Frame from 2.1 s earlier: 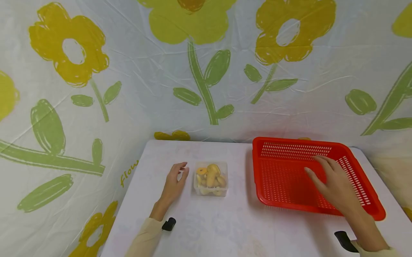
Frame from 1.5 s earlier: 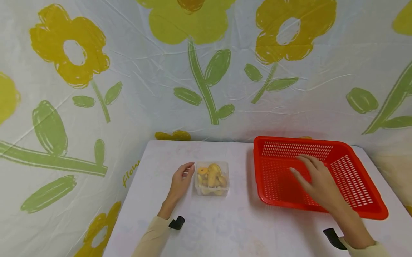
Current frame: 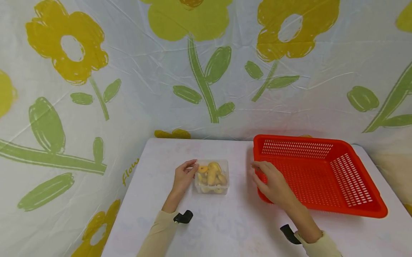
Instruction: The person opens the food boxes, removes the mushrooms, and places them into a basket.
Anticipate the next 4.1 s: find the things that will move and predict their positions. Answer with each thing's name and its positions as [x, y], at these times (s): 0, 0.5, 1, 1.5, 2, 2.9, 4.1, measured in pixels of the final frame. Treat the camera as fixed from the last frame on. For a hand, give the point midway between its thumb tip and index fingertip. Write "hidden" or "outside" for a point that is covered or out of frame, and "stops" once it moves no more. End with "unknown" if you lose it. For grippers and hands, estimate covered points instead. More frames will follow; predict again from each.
left hand: [204, 163] [204, 163] [204, 163] [204, 163] [204, 164] [203, 171] [209, 176]
right hand: [258, 171] [236, 181] [222, 195] [217, 196] [217, 190] stops

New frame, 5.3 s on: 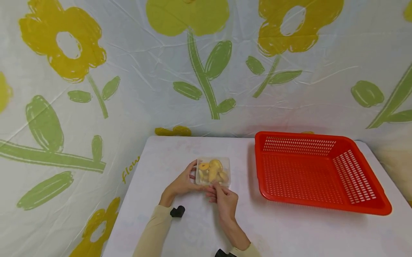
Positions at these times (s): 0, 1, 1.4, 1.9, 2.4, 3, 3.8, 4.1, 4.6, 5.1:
left hand: [209, 174] [209, 174] [209, 173] [210, 174] [208, 173] [203, 165] stops
right hand: [219, 183] [219, 183] [219, 184] [222, 180] [232, 174] [233, 172] [234, 156] [233, 150] [236, 138] [236, 137]

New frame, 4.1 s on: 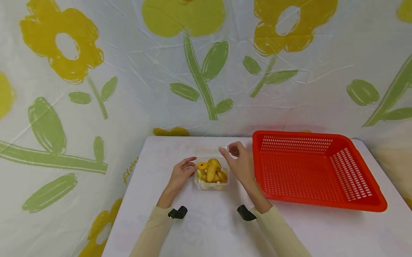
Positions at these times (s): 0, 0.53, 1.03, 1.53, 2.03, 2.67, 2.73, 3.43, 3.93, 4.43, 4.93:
large yellow mushroom with straight stem: [212, 170] [212, 170] [212, 170] [212, 170] [212, 170] [212, 170] [212, 170] [210, 171] [214, 166] [229, 160] [249, 155]
right hand: [231, 149] [233, 137] [234, 137] [235, 138] [234, 145] [224, 161] [223, 162] [221, 162] [227, 159] [241, 155] [261, 150]

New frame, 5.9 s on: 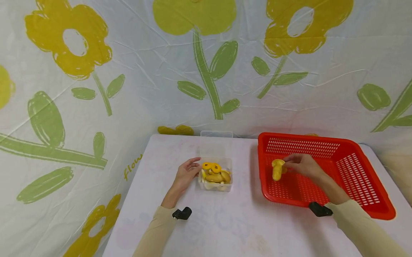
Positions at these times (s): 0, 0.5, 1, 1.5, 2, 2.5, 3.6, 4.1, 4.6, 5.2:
large yellow mushroom with straight stem: [278, 169] [277, 181] [279, 185] stops
right hand: [290, 164] [289, 174] [284, 170] [271, 162] [253, 162] [236, 163] [221, 179] [221, 179] [221, 178] [225, 174]

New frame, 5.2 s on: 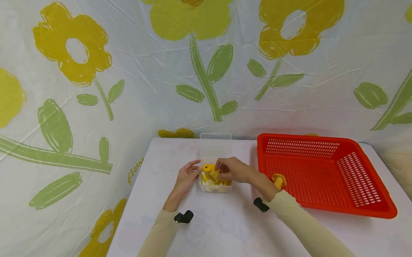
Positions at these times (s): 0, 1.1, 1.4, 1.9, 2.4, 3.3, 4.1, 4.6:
large yellow mushroom with curved stem: [218, 176] [224, 168] [233, 164] [253, 156] [271, 152] [272, 160] stops
right hand: [224, 175] [231, 163] [241, 159] [261, 150] [281, 147] [280, 156] [281, 155] [273, 152]

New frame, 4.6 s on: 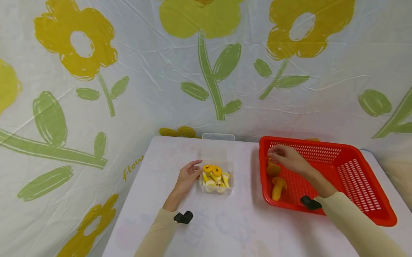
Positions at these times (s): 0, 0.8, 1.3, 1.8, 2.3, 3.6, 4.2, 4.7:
small yellow trumpet-shaped mushroom: [217, 179] [217, 179] [217, 179] [217, 179] [214, 176] [227, 169] [254, 160] [279, 160]
right hand: [275, 155] [246, 158] [231, 161] [221, 164] [216, 169] [236, 157] [264, 149] [289, 149]

